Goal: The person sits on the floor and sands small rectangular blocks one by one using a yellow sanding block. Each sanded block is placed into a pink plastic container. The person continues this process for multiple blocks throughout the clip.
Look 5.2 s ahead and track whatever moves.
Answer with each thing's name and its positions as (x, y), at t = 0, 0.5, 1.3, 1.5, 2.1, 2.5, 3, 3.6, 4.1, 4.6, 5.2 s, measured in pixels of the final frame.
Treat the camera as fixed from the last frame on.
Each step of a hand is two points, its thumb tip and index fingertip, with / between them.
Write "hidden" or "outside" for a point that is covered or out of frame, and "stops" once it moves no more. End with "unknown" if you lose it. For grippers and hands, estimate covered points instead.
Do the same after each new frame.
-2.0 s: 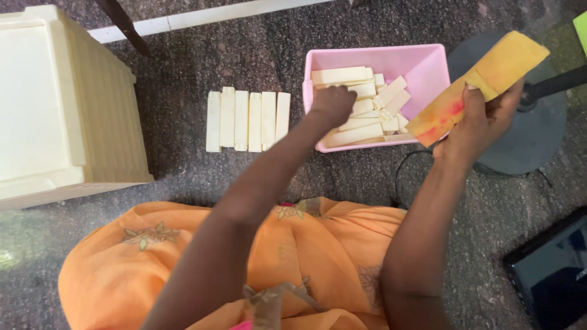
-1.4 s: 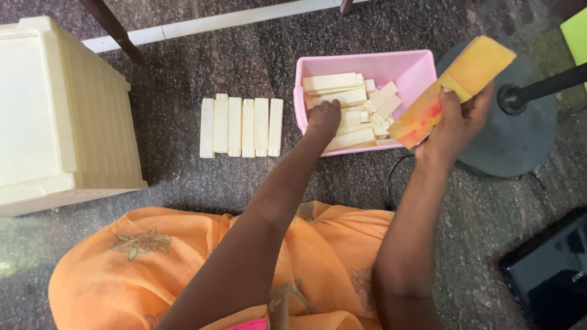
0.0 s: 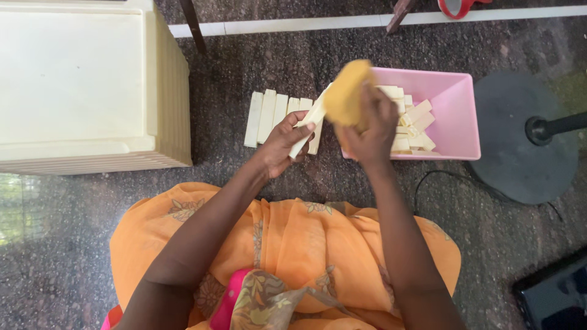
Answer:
yellow sanding sponge: (349, 99) (303, 126) (320, 115) (378, 100) (308, 130) (359, 97) (294, 135) (330, 116) (366, 106) (314, 126) (371, 105)
cream rectangular block: (312, 121) (307, 99) (308, 108) (312, 114) (309, 111) (313, 126) (296, 98) (302, 108) (304, 111) (309, 111) (308, 115)
left hand: (313, 122)/(315, 118) (295, 113)/(311, 112) (299, 107)/(315, 115) (301, 112)/(311, 107) (298, 111)/(316, 118) (315, 127)/(323, 132) (285, 101)/(304, 104) (292, 105)/(307, 108) (294, 106)/(309, 109) (299, 108)/(316, 112) (312, 120)/(315, 118)
right hand: (346, 122)/(366, 82) (319, 148)/(317, 115) (325, 138)/(332, 102) (370, 116)/(400, 78) (316, 147)/(320, 117) (359, 118)/(378, 80) (309, 156)/(304, 124) (337, 145)/(349, 101) (362, 120)/(386, 81) (314, 145)/(328, 110) (366, 115)/(396, 80)

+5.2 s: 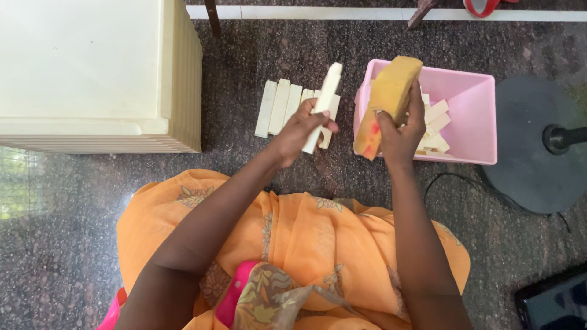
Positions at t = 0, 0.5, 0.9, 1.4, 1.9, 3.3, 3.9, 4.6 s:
yellow sanding sponge: (387, 101) (334, 112) (386, 106) (366, 96) (314, 128) (405, 95) (389, 93) (387, 98)
cream rectangular block: (322, 107) (324, 101) (318, 99) (327, 124) (322, 90) (330, 118) (329, 114) (323, 114)
left hand: (326, 112)/(328, 110) (316, 101)/(328, 104) (304, 96)/(318, 90) (335, 123)/(346, 110) (307, 99)/(327, 99) (326, 117)/(332, 126) (323, 112)/(332, 108) (323, 109)/(328, 110)
right hand: (381, 111)/(415, 76) (335, 132)/(349, 100) (381, 119)/(410, 84) (361, 121)/(390, 82) (331, 146)/(331, 116) (395, 123)/(425, 81) (384, 120)/(408, 81) (381, 120)/(409, 78)

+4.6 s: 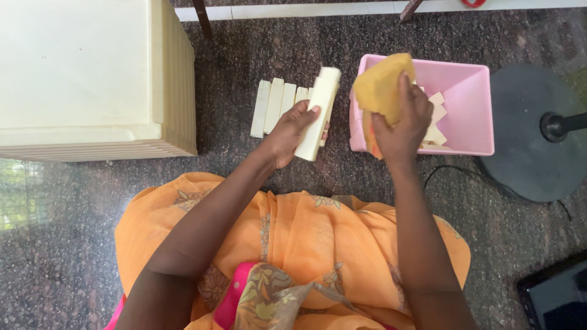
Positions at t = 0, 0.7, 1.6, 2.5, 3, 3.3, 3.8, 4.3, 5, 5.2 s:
yellow sanding sponge: (382, 94) (335, 108) (349, 118) (319, 141) (322, 121) (339, 129) (370, 117) (371, 74) (581, 183) outside
cream rectangular block: (318, 113) (323, 104) (304, 86) (279, 75) (302, 94) (258, 83) (247, 103) (249, 109) stops
teddy bear print pillow: hidden hidden hidden hidden hidden hidden hidden (486, 272) (470, 280) (508, 303)
left hand: (318, 107)/(324, 108) (313, 107)/(327, 94) (303, 97)/(307, 88) (282, 80)/(279, 72) (297, 93)/(310, 87) (255, 81)/(251, 75) (249, 105)/(232, 80) (295, 86)/(294, 85) (481, 236)/(470, 219) (500, 270)/(482, 234)
right hand: (377, 116)/(403, 73) (339, 136)/(351, 94) (356, 144)/(356, 103) (328, 159)/(322, 121) (327, 146)/(333, 103) (343, 145)/(344, 107) (371, 131)/(383, 92) (372, 87)/(402, 40) (581, 183)/outside outside

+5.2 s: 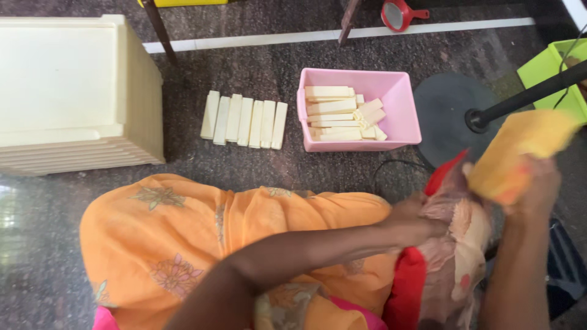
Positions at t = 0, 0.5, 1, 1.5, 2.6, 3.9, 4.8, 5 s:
yellow sanding sponge: (518, 154) (385, 89) (288, 96) (299, 118) (425, 96) (365, 78) (306, 117) (311, 110)
cream rectangular block: hidden hidden hidden hidden hidden (276, 108) (260, 88) (264, 89)
teddy bear print pillow: (442, 246) (286, 268) (239, 276) (249, 259) (253, 233) stops
left hand: (441, 228)/(426, 203) (185, 302)/(198, 252) outside/(95, 310) (272, 216)/(265, 183) (357, 154)/(358, 147) (264, 95)/(272, 97) (243, 71)/(261, 72) (251, 69)/(263, 73)
right hand: (523, 145)/(525, 125) (403, 93)/(386, 79) (307, 92)/(296, 86) (318, 109)/(310, 100) (445, 103)/(434, 83) (378, 76)/(366, 63) (311, 125)/(306, 91) (309, 108)/(315, 81)

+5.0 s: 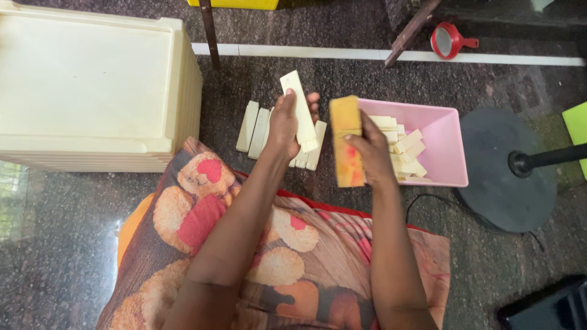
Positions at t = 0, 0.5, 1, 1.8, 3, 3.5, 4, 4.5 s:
yellow sanding sponge: (347, 139) (326, 115) (355, 119) (370, 116) (322, 131) (377, 111) (342, 118) (340, 143)
cream rectangular block: (299, 111) (308, 111) (328, 132) (314, 103) (306, 100) (333, 123) (321, 112) (296, 99)
left hand: (289, 89)/(300, 94) (308, 102)/(319, 97) (322, 108)/(338, 107) (311, 100)/(317, 95) (303, 98)/(313, 93) (342, 119)/(346, 111) (320, 104)/(332, 103) (287, 91)/(302, 98)
right hand: (346, 138)/(354, 108) (328, 126)/(343, 88) (359, 118)/(371, 89) (371, 120)/(387, 82) (322, 145)/(333, 102) (376, 115)/(404, 84) (341, 129)/(361, 90) (345, 157)/(339, 123)

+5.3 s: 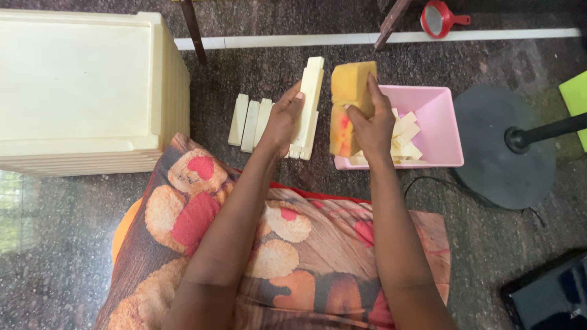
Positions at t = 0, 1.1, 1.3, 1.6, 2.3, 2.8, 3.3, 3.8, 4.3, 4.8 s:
yellow sanding sponge: (350, 105) (315, 128) (339, 118) (311, 116) (323, 111) (342, 118) (332, 109) (309, 121) (337, 110) (320, 153)
cream rectangular block: (307, 102) (288, 90) (289, 90) (295, 98) (303, 101) (289, 92) (306, 102) (290, 98) (290, 102) (271, 94)
left hand: (304, 94)/(310, 82) (282, 85)/(295, 85) (282, 86)/(297, 86) (287, 91)/(303, 90) (299, 96)/(312, 94) (285, 86)/(296, 89) (302, 96)/(312, 87) (283, 86)/(298, 79) (287, 89)/(297, 88) (267, 83)/(275, 80)
right hand: (350, 109)/(371, 73) (319, 144)/(318, 103) (342, 127)/(351, 87) (313, 125)/(327, 85) (320, 119)/(339, 77) (342, 123)/(352, 84) (332, 112)/(351, 74) (310, 133)/(319, 95) (337, 117)/(354, 80) (325, 162)/(315, 130)

